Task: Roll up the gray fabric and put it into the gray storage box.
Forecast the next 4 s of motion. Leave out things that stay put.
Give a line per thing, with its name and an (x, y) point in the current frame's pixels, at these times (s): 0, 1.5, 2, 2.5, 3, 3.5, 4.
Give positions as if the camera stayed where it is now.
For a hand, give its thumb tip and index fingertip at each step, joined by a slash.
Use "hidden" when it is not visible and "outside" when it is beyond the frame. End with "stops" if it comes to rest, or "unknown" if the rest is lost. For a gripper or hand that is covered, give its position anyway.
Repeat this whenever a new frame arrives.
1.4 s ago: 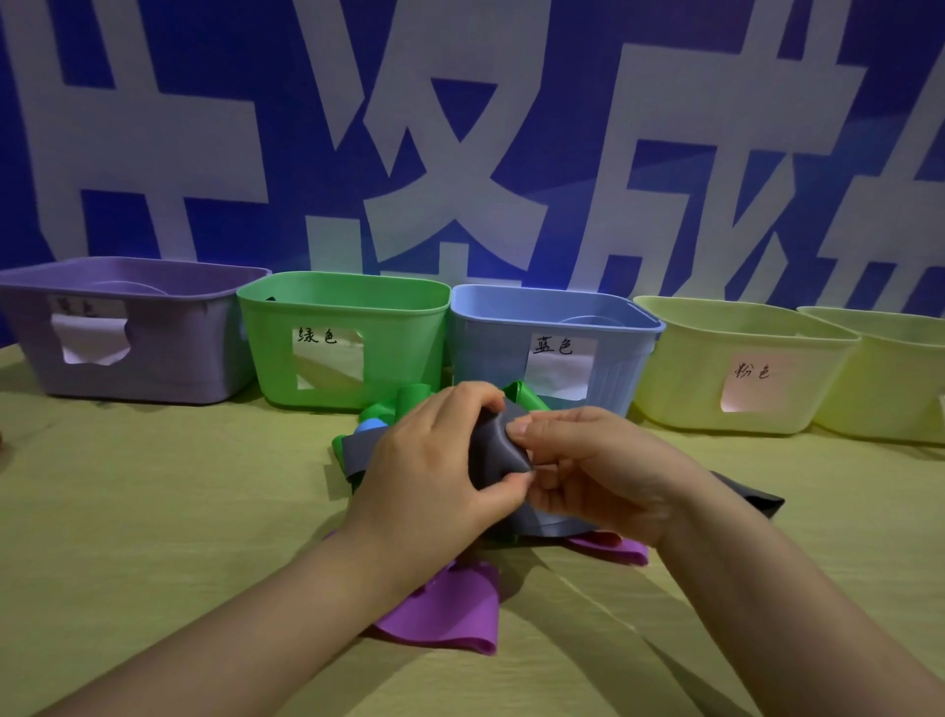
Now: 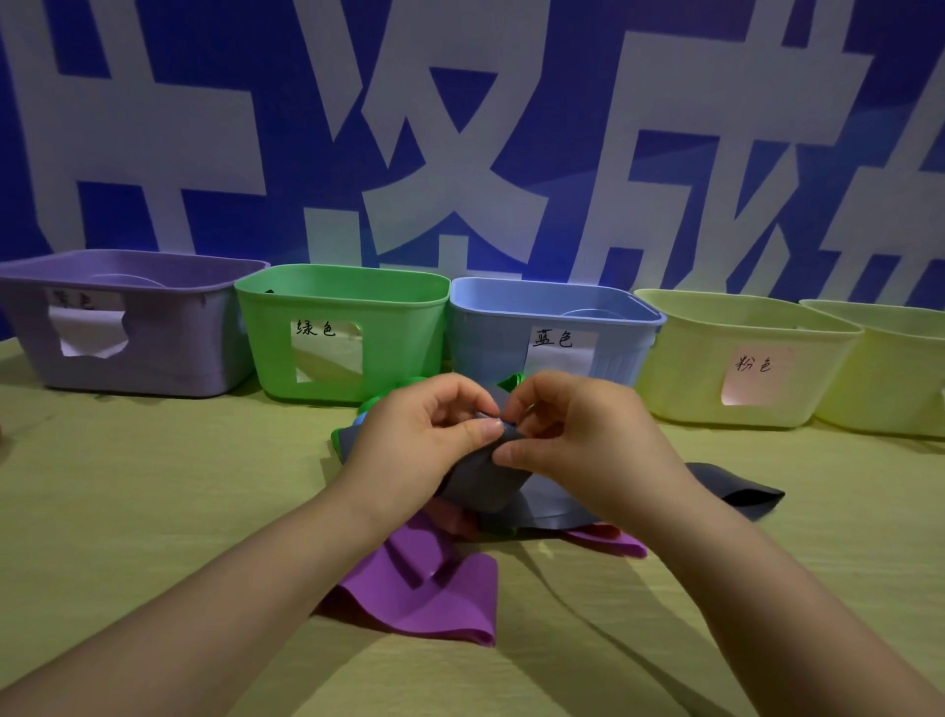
gray fabric band: (484, 470) (497, 456) (487, 454) (491, 426) (477, 420) (484, 419) (483, 434)
left hand: (501, 426)/(501, 418) (512, 434)/(514, 406) (497, 417)/(490, 412) (522, 446)/(508, 386) (507, 436)/(474, 357) (522, 448)/(498, 358) (513, 440)/(507, 376)
right hand: (484, 454)/(501, 427) (501, 420)/(507, 416) (483, 444)/(491, 415) (504, 407)/(496, 418) (484, 412)/(478, 420) (488, 406)/(479, 423) (489, 407)/(473, 414)

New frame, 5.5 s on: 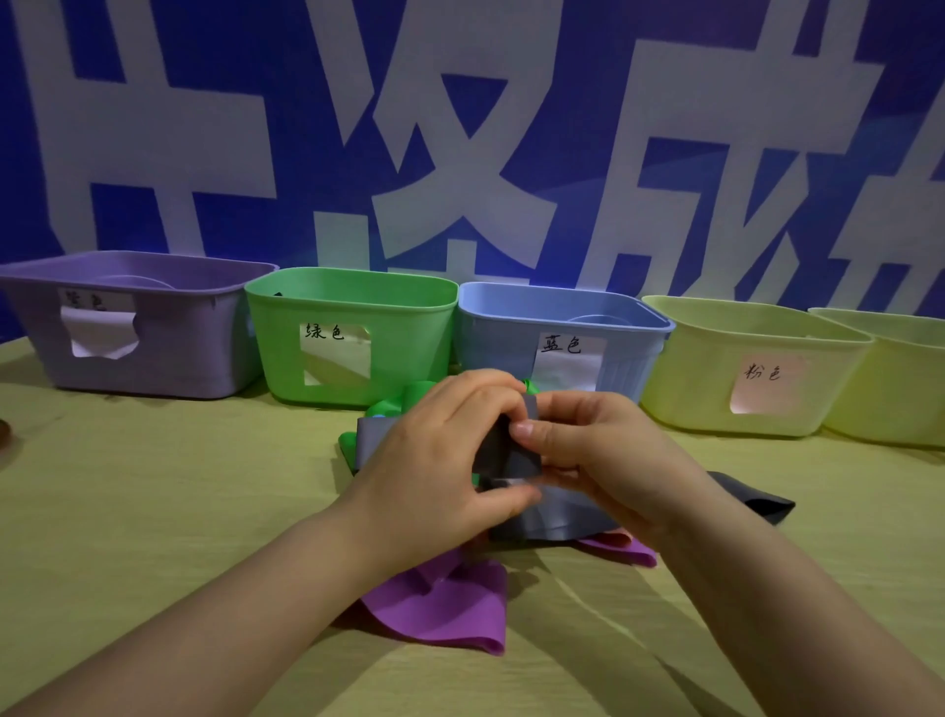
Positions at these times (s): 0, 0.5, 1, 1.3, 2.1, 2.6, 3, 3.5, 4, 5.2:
gray fabric band: (503, 448) (507, 454) (516, 472) (510, 452) (513, 462) (505, 464) (514, 440) (509, 450) (508, 460) (513, 440)
left hand: (538, 478)/(521, 417) (528, 468)/(530, 412) (534, 474)/(544, 415) (534, 482)/(529, 413) (531, 477)/(542, 412) (529, 469)/(538, 385) (540, 478)/(518, 410) (526, 474)/(514, 431) (537, 485)/(529, 425) (535, 477)/(516, 424)
right hand: (502, 435)/(486, 417) (513, 424)/(493, 388) (496, 444)/(496, 412) (509, 436)/(504, 390) (509, 439)/(509, 404) (490, 448)/(496, 411) (513, 431)/(525, 393) (501, 438)/(532, 419) (506, 443)/(539, 407) (518, 430)/(507, 388)

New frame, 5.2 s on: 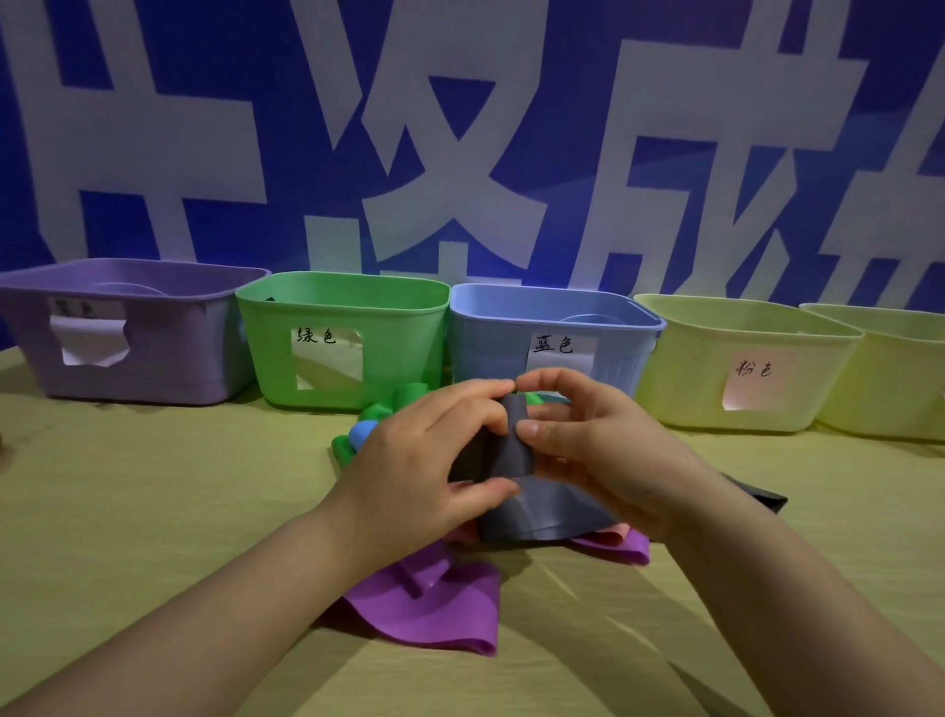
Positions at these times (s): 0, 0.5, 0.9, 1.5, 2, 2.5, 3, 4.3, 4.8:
gray fabric band: (502, 441) (491, 435) (496, 432) (502, 447) (496, 438) (504, 420) (500, 427) (525, 383) (850, 344)
left hand: (523, 477)/(504, 425) (517, 467)/(507, 396) (506, 465)/(486, 408) (519, 477)/(498, 430) (518, 465)/(489, 418) (496, 422)/(514, 411) (498, 438)/(485, 381) (527, 409)/(535, 357) (825, 342)/(836, 319)
right hand: (507, 431)/(496, 389) (473, 464)/(491, 399) (501, 450)/(504, 388) (490, 453)/(491, 404) (518, 444)/(480, 396) (504, 438)/(489, 385) (510, 439)/(478, 393) (531, 383)/(538, 363) (882, 336)/(886, 323)

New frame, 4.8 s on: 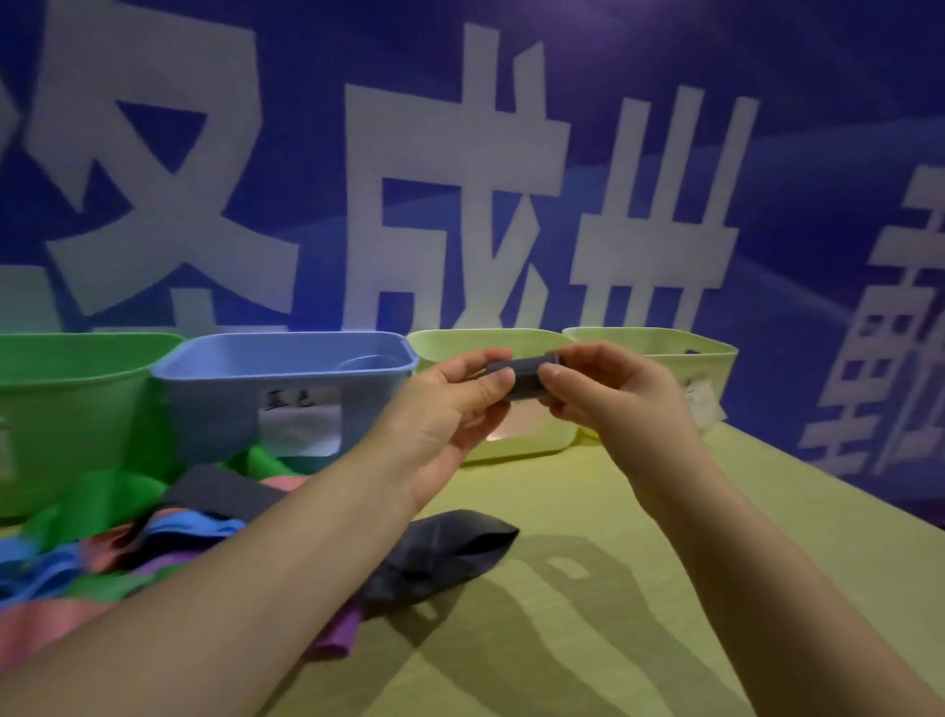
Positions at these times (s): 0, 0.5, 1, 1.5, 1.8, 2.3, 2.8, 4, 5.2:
gray fabric band: (523, 377) (721, 381) (710, 373) (783, 381) (784, 371) (756, 385) hidden hidden hidden
light green storage box labeled 灰色 (gray): (679, 370) (679, 370) (679, 370) (649, 388) (675, 397) (702, 395) (688, 393) (660, 389) (655, 384)
left hand: (509, 377)/(516, 353) (704, 364)/(704, 361) (670, 361)/(673, 359) (646, 352)/(635, 365) (669, 362)/(662, 378) (703, 393)/(696, 401) (672, 367)/(663, 378) (654, 358)/(640, 355) (265, 362)/(273, 380)
right hand: (540, 368)/(540, 356) (737, 372)/(728, 371) (729, 366)/(732, 366) (811, 376)/(808, 381) (805, 367)/(809, 364) (767, 391)/(781, 362) (806, 396)/(801, 366) (775, 392)/(757, 383) (469, 382)/(442, 366)

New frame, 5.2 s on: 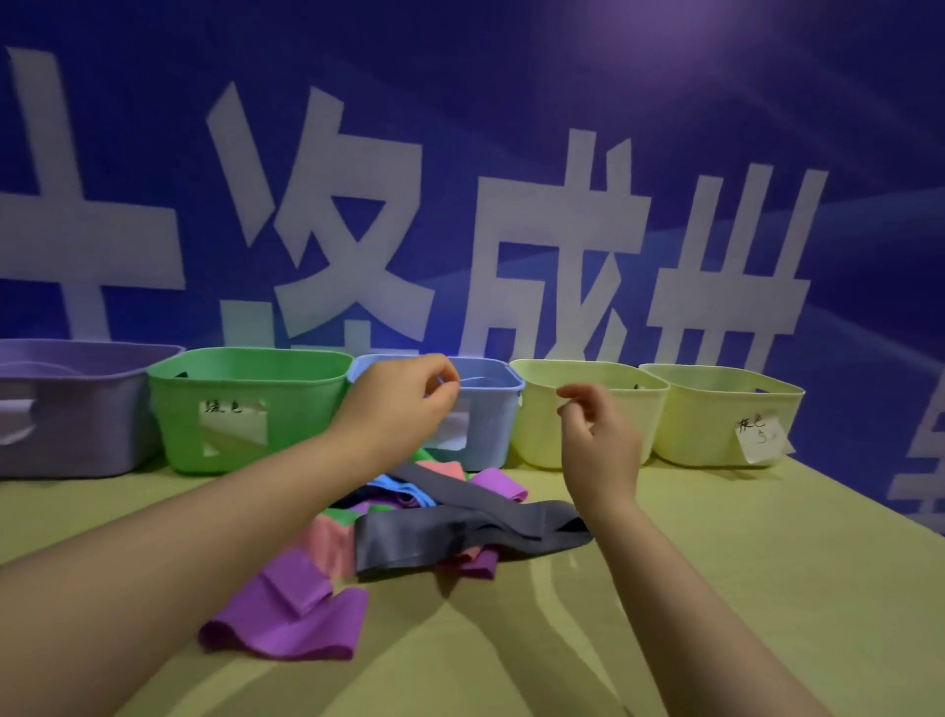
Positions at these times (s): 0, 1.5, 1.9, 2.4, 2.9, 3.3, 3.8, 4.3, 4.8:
gray fabric band: (480, 525) (392, 490) (383, 487) (389, 511) (396, 517) stops
left hand: (452, 380)/(457, 391) (375, 468)/(380, 478) (370, 466)/(366, 468) (376, 462)/(380, 472) (383, 474)/(389, 475) (386, 476)/(392, 479) (388, 486)/(392, 482) (393, 493)/(396, 489) (388, 488)/(389, 483)
right hand: (572, 401)/(553, 389) (375, 520)/(390, 463) (372, 492)/(360, 507) (386, 471)/(378, 467) (385, 479)/(384, 481) (390, 476)/(384, 473) (386, 485)/(389, 485) (391, 488)/(395, 490) (393, 490)/(387, 487)

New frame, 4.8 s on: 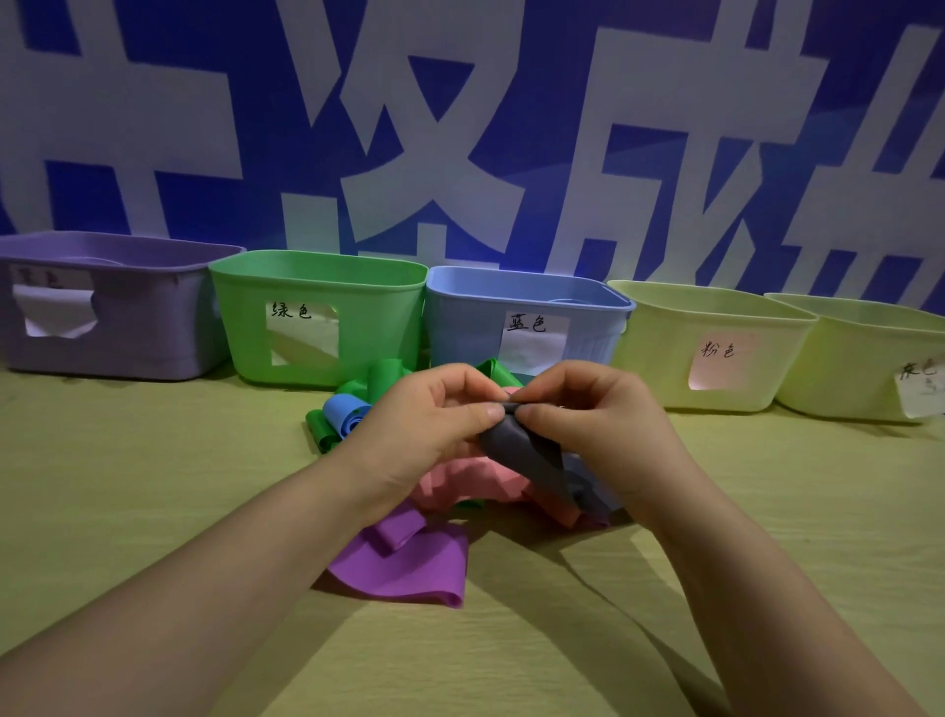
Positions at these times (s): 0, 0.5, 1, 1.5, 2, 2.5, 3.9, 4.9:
gray fabric band: (529, 451) (527, 453) (541, 451) (533, 433) (552, 458) (555, 464) (572, 307) (505, 393)
left hand: (503, 408)/(510, 402) (501, 416)/(503, 406) (516, 426)/(516, 405) (501, 407)/(500, 391) (518, 491)/(564, 391) (553, 518)/(577, 409) (519, 310)/(495, 244) (433, 371)/(481, 366)
right hand: (511, 411)/(509, 406) (505, 422)/(500, 415) (502, 411)/(512, 405) (481, 405)/(498, 390) (518, 429)/(523, 390) (537, 444)/(521, 397) (589, 148)/(598, 139) (502, 373)/(498, 347)

